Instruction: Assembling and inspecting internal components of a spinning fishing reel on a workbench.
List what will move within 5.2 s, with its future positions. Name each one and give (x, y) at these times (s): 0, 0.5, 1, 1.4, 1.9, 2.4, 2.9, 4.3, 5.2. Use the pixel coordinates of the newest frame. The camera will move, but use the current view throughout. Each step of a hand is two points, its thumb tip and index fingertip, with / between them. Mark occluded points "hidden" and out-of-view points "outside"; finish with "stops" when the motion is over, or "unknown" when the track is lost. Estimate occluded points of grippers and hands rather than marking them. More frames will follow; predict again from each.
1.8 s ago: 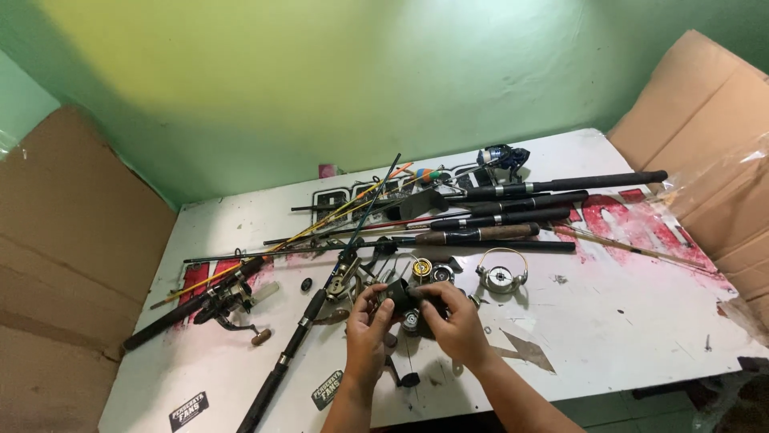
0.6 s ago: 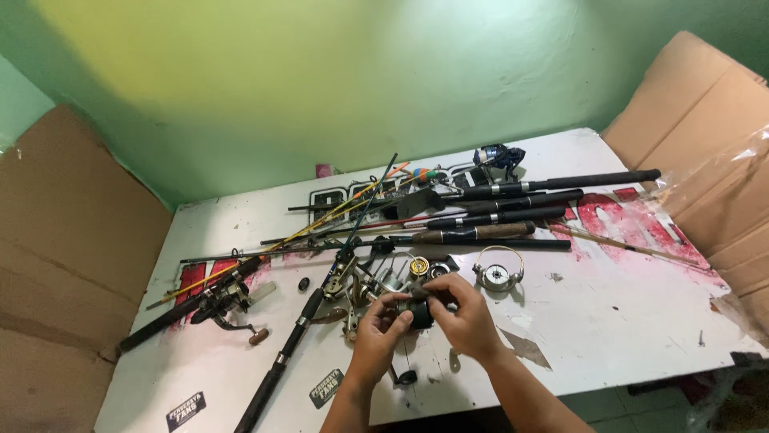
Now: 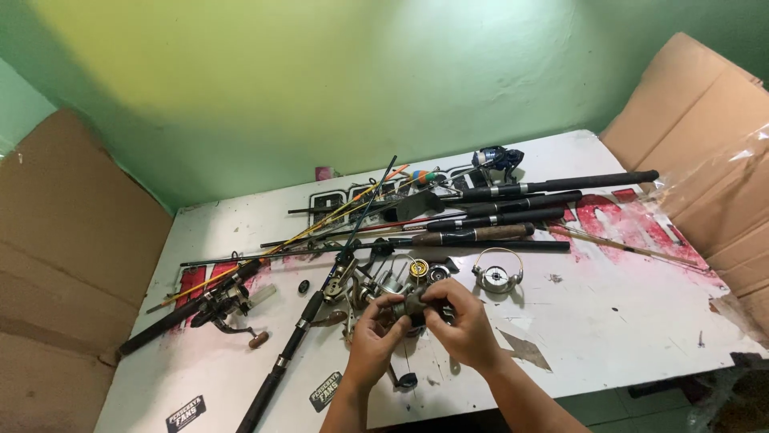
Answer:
gray-brown piece of sandpaper: (418, 304) (432, 310) (431, 322) (432, 321) (430, 322) (432, 319) (437, 316) (436, 317) (429, 315)
left hand: (408, 324)/(403, 300) (389, 315)/(386, 291) (401, 322)/(397, 294) (400, 320)/(393, 294) (395, 321)/(397, 302) (399, 321)/(402, 306) (396, 318)/(395, 299) (397, 321)/(391, 296) (412, 330)/(404, 303)
right hand: (429, 315)/(424, 302) (438, 317)/(434, 305) (432, 325)/(421, 318) (429, 325)/(420, 316) (432, 327)/(416, 318) (430, 321)/(421, 309) (434, 329)/(423, 318) (427, 326)/(420, 314) (424, 318)/(417, 305)

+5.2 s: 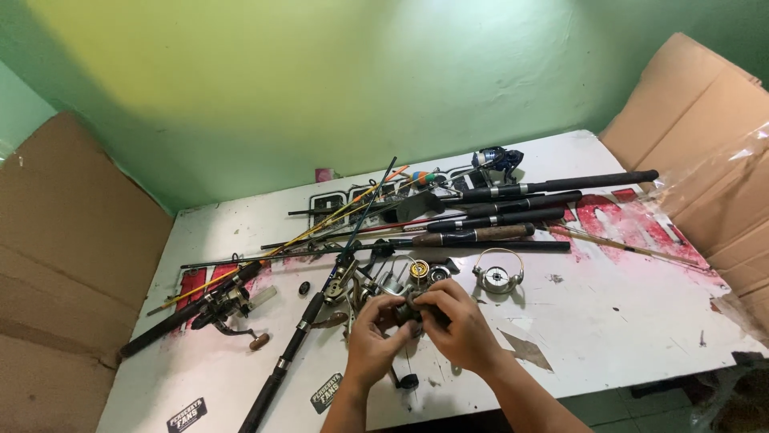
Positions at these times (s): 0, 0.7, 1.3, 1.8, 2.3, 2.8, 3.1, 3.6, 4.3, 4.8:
left hand: (413, 330)/(404, 302) (409, 324)/(400, 300) (409, 327)/(402, 301) (421, 339)/(416, 315) (411, 320)/(394, 296) (406, 313)/(393, 293) (413, 322)/(399, 298) (417, 325)/(406, 302) (396, 318)/(389, 295) (393, 315)/(396, 298)
right hand: (424, 317)/(417, 304) (416, 315)/(412, 304) (420, 311)/(416, 302) (425, 299)/(419, 299) (432, 296)/(422, 294) (422, 308)/(420, 288) (418, 311)/(416, 293) (425, 306)/(417, 296) (429, 325)/(417, 311) (430, 325)/(417, 313)

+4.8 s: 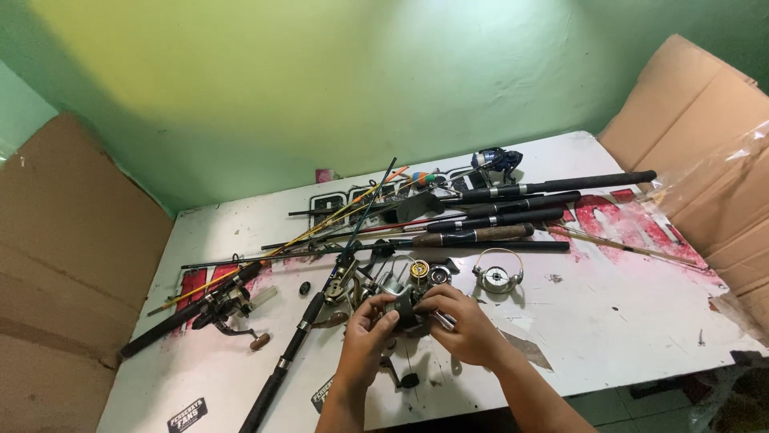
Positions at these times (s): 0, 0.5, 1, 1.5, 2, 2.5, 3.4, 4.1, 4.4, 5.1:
gray-brown piece of sandpaper: (433, 318) (436, 318) (432, 315) (433, 323) (424, 309) (417, 305) (415, 317) (412, 312) (423, 318) (414, 311)
left hand: (393, 317)/(395, 300) (396, 321)/(401, 308) (397, 319)/(392, 298) (397, 321)/(390, 299) (410, 324)/(389, 292) (405, 321)/(399, 292) (396, 325)/(393, 289) (396, 327)/(390, 293) (403, 337)/(397, 299) (409, 325)/(390, 289)
right hand: (430, 327)/(417, 315) (431, 323)/(422, 312) (430, 325)/(420, 317) (441, 304)/(433, 294) (428, 312)/(421, 299) (420, 320)/(420, 309) (425, 321)/(419, 300) (421, 327)/(420, 316) (428, 313)/(423, 299) (419, 325)/(419, 315)

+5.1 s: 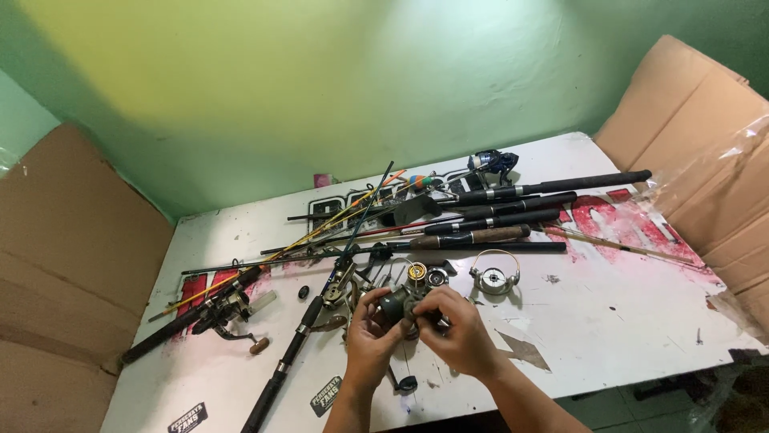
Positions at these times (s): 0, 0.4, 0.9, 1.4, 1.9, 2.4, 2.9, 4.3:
dark green reel spool: (393, 308) (392, 308) (402, 316) (402, 318) (395, 310) (396, 314) (398, 317) (403, 323)
gray-brown piece of sandpaper: (413, 312) (417, 316) (428, 321) (426, 319) (417, 318) (416, 312) (422, 314) (422, 317)
left hand: (409, 325)/(389, 290) (398, 328)/(387, 292) (405, 339)/(401, 301) (407, 339)/(400, 301) (399, 333)/(391, 294) (407, 332)/(391, 298) (411, 337)/(397, 301) (409, 348)/(401, 306)
right hand: (418, 326)/(419, 316) (431, 320)/(427, 309) (433, 312)/(425, 301) (427, 318)/(421, 305) (423, 314)/(420, 302) (419, 319)/(417, 305) (419, 316)/(418, 307) (430, 320)/(424, 308)

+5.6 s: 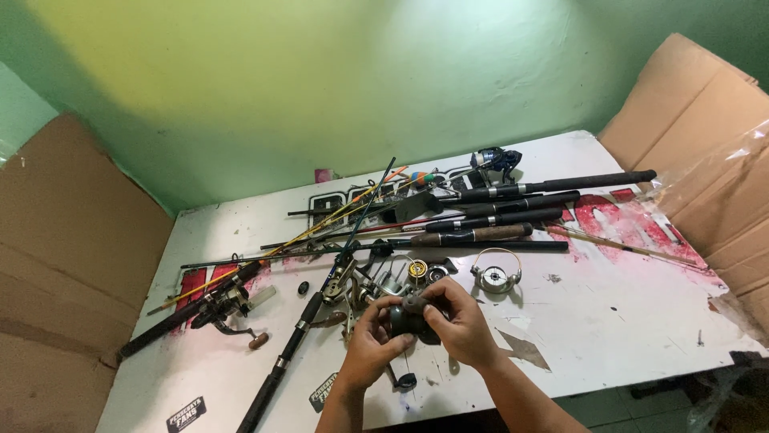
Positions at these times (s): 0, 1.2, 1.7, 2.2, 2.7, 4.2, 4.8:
dark green reel spool: (405, 320) (405, 320) (403, 320) (394, 313) (391, 312) (400, 311) (401, 315)
left hand: (407, 343)/(402, 302) (408, 346)/(400, 302) (405, 347)/(399, 304) (406, 334)/(395, 296) (392, 335)/(387, 294) (403, 333)/(395, 294) (403, 339)/(396, 299)

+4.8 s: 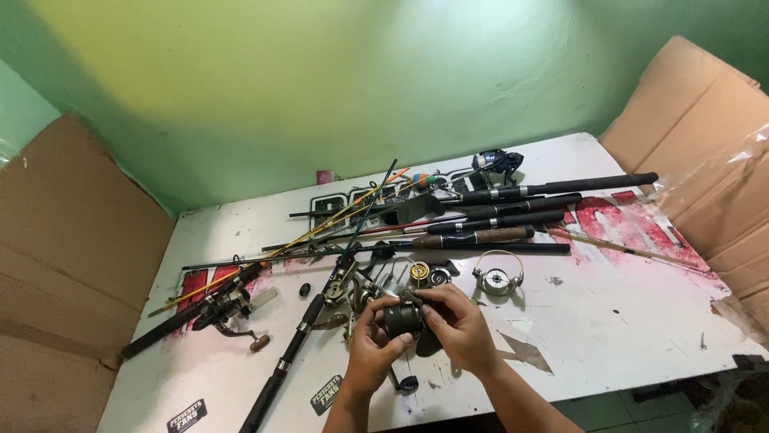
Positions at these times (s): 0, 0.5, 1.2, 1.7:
dark green reel spool: (401, 319) (405, 319) (387, 306) (400, 313)
gray-brown piece of sandpaper: (424, 325) (421, 310) (409, 314) (425, 319)
left hand: (404, 343)/(396, 303) (406, 341)/(397, 302) (392, 323)/(382, 292) (413, 332)/(401, 296)
right hand: (424, 315)/(415, 297) (429, 317)/(417, 303) (415, 332)/(415, 323) (420, 313)/(419, 304)

